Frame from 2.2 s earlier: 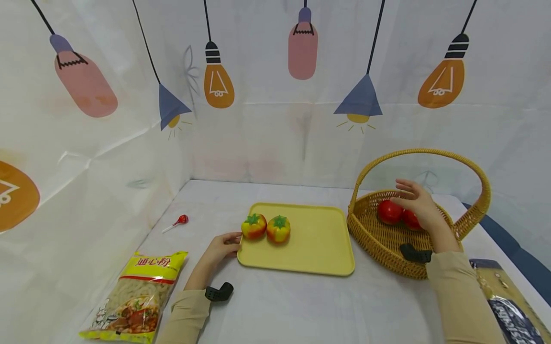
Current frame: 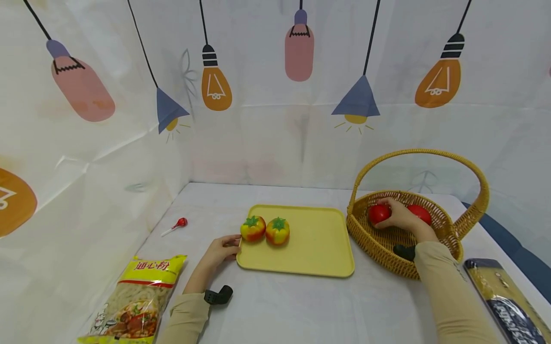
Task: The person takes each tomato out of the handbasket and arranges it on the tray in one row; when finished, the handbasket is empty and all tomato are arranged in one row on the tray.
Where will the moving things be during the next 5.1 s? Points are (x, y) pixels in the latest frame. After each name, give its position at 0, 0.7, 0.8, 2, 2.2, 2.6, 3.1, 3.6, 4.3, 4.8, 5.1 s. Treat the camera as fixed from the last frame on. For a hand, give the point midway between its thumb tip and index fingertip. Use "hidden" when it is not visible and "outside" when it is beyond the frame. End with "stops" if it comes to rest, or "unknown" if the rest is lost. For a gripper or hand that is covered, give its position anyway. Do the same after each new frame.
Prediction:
red and yellow tomato: (381, 215) (382, 202) (383, 199) (384, 192) (383, 191) (379, 193) (370, 199) (358, 205) (336, 214) (324, 219) (313, 225)
right hand: (379, 215) (381, 202) (383, 200) (390, 189) (388, 190) (384, 192) (376, 200) (362, 206) (340, 215) (327, 220) (316, 226)

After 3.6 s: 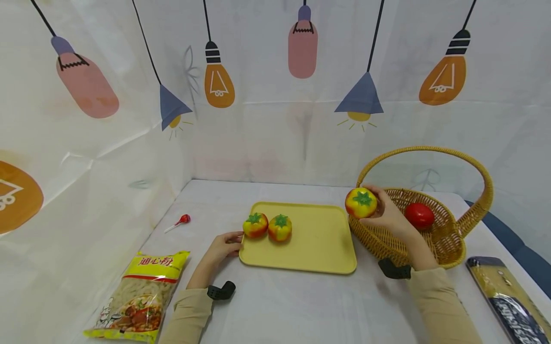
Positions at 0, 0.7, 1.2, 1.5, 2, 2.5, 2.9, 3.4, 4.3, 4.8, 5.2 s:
red and yellow tomato: (361, 203) (339, 211) (326, 216) (316, 222) (307, 228) stops
right hand: (365, 204) (342, 212) (329, 218) (319, 223) (309, 229) (307, 230) (306, 229) (311, 226) (329, 219) (355, 208) (373, 205)

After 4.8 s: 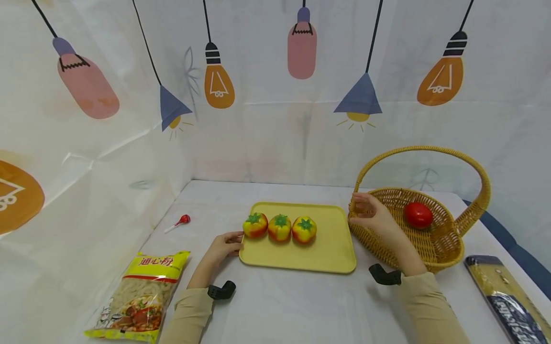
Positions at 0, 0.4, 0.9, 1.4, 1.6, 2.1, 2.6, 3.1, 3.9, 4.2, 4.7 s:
red and yellow tomato: (418, 215) (418, 215) (418, 215) (418, 215) (418, 215) (418, 215) (418, 215) (418, 213) (416, 213) (414, 211) (415, 201)
right hand: (355, 207) (372, 205) (391, 198) (405, 190) (410, 188) (416, 186) (420, 187) (416, 199) (413, 216) (412, 211) (416, 199)

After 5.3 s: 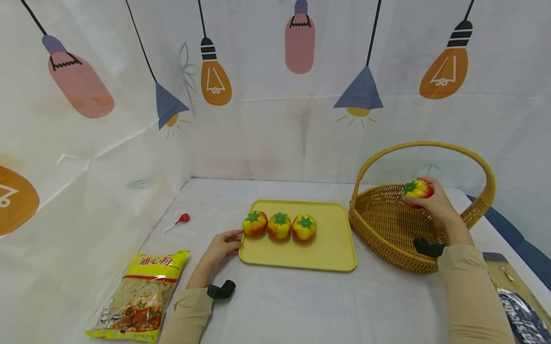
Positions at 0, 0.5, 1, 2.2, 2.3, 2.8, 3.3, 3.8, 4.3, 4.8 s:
red and yellow tomato: (418, 192) (414, 192) (410, 188) (392, 186) (389, 187) (380, 193) (365, 202) (347, 213) (333, 223) (332, 228)
right hand: (417, 186) (416, 183) (415, 181) (397, 182) (395, 182) (384, 190) (368, 198) (350, 210) (335, 221) (333, 225)

